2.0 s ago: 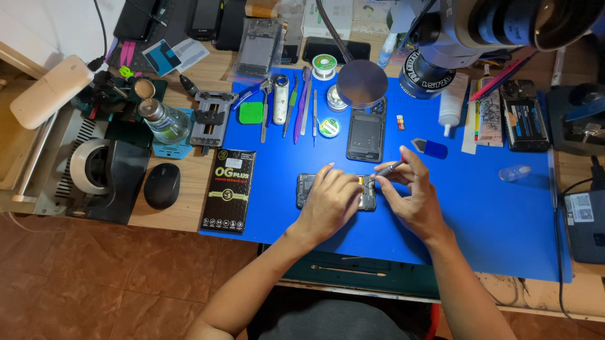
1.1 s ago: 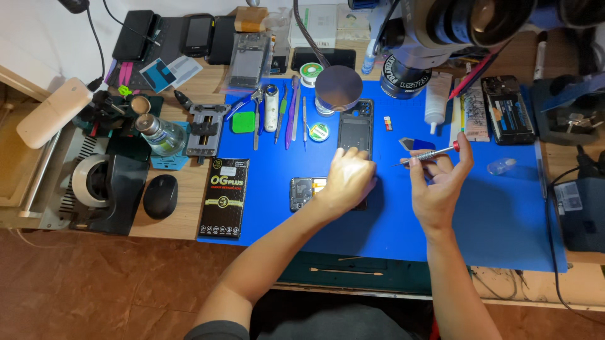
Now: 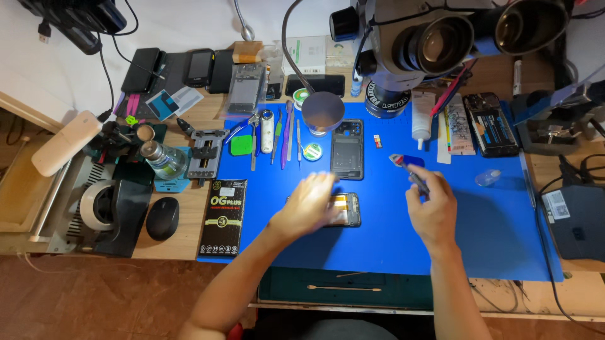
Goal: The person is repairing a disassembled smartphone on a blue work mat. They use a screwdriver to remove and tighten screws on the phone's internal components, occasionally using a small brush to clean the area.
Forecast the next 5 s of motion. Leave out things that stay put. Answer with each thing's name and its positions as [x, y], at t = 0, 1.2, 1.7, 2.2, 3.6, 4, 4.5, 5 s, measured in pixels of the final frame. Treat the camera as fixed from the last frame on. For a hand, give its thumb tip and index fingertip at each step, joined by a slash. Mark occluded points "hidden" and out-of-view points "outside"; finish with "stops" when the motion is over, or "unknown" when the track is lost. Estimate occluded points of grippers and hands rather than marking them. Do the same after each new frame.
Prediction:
silver screwdriver with red cap: [412, 175] [391, 178] [365, 175] [349, 180] [352, 176] [354, 174] [354, 180] [348, 181]
opened smartphone with orange flex cables: [329, 210] [336, 207] stops
left hand: [337, 210]/[335, 187] [326, 214]/[321, 188] [328, 226]/[320, 188] [337, 201]/[339, 187] [343, 180]/[358, 167] [333, 171]/[344, 162] [341, 189]/[347, 184] [343, 189]/[348, 184]
right hand: [415, 185]/[409, 168] [391, 180]/[408, 154] [366, 179]/[373, 154] [352, 185]/[344, 166] [348, 189]/[353, 157] [358, 181]/[356, 155] [349, 177]/[370, 172] [349, 185]/[354, 168]

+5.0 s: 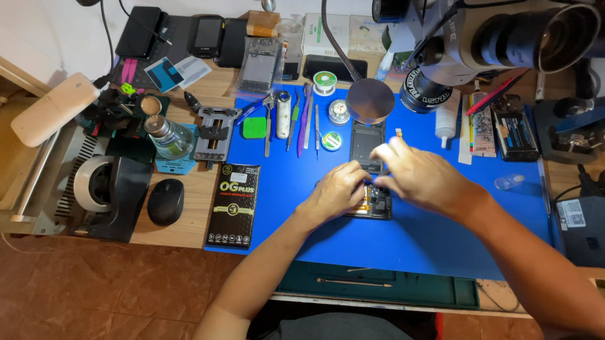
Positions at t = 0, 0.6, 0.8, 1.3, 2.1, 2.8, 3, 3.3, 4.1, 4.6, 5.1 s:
silver screwdriver with red cap: [375, 178] [386, 176] [413, 170] [412, 180] [400, 183] [401, 186] [400, 185] [400, 185] [407, 183] [422, 167] [439, 169]
left hand: [362, 185]/[368, 180] [371, 187]/[367, 184] [373, 184]/[369, 183] [369, 183]/[368, 183] [369, 188]/[366, 183] [367, 188]/[365, 182] [369, 186]/[366, 182] [364, 166]/[362, 166] [372, 166]/[377, 162] [384, 185]/[384, 182] [384, 186]/[382, 186]
right hand: [377, 182]/[382, 164] [391, 177]/[390, 169] [413, 177]/[414, 169] [413, 185]/[415, 177] [402, 183]/[413, 179] [409, 181]/[415, 183] [405, 179]/[420, 178] [404, 184]/[411, 182] [416, 181]/[417, 179] [423, 168]/[421, 164] [446, 177]/[436, 169]

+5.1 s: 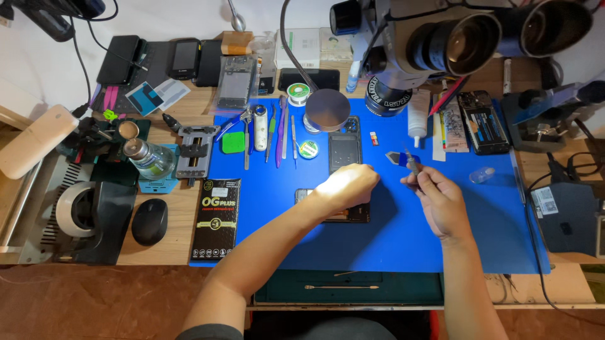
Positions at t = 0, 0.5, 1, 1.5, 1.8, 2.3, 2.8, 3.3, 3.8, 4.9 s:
silver screwdriver with red cap: [414, 166] [432, 169] [422, 170] [410, 164] [408, 164] [403, 191] [375, 202] [357, 206] stops
left hand: [366, 187]/[364, 187] [362, 192]/[362, 186] [366, 169]/[376, 162] [389, 188]/[395, 182] [381, 185]/[387, 180] [274, 193]/[272, 194] [273, 177]/[276, 171] [342, 209]/[342, 205] [345, 216]/[343, 210] [344, 217]/[343, 210]
right hand: [421, 173]/[411, 166] [427, 173]/[423, 164] [419, 175]/[415, 168] [409, 172]/[407, 165] [405, 174]/[404, 169] [408, 198]/[399, 185] [373, 206]/[374, 200] [361, 206]/[370, 208] [358, 202]/[372, 205] [365, 209]/[364, 197]

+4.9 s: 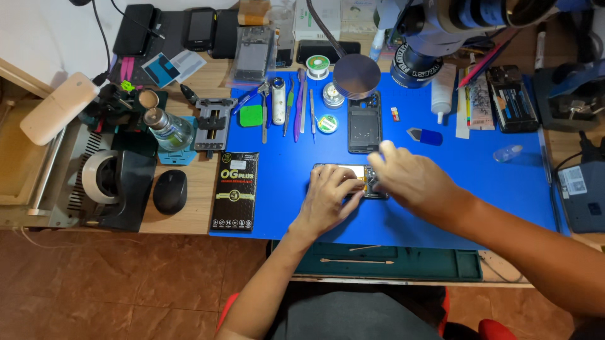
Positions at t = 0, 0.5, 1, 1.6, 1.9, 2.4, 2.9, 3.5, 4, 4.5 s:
silver screwdriver with red cap: [374, 179] [373, 175] [371, 176] [380, 167] [385, 169] [407, 166] [424, 166] [427, 168] [428, 168] [424, 164]
left hand: [361, 192]/[360, 185] [360, 193]/[359, 186] [360, 191]/[360, 184] [359, 188]/[358, 181] [360, 189]/[359, 183] [363, 185]/[363, 183] [364, 182]/[361, 180] [364, 184]/[366, 179] [366, 182]/[361, 180] [355, 149]/[352, 147]
right hand: [383, 184]/[383, 172] [385, 170]/[387, 169] [382, 177]/[371, 170] [382, 167]/[380, 145] [378, 176]/[381, 148] [402, 169]/[437, 139] [412, 169]/[451, 143] [415, 172]/[456, 146] [415, 171]/[456, 146] [418, 166]/[453, 141]

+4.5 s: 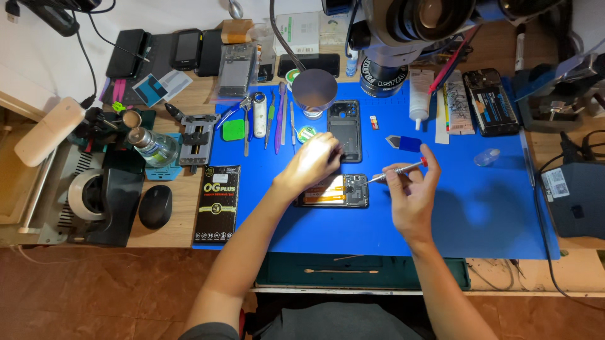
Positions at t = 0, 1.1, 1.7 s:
silver screwdriver with red cap: [400, 170] [331, 161] [372, 166]
left hand: [338, 157]/[335, 155] [334, 177]/[330, 171] [337, 178]/[335, 173]
right hand: [394, 173]/[427, 146] [333, 167]/[327, 160] [358, 146]/[350, 137]

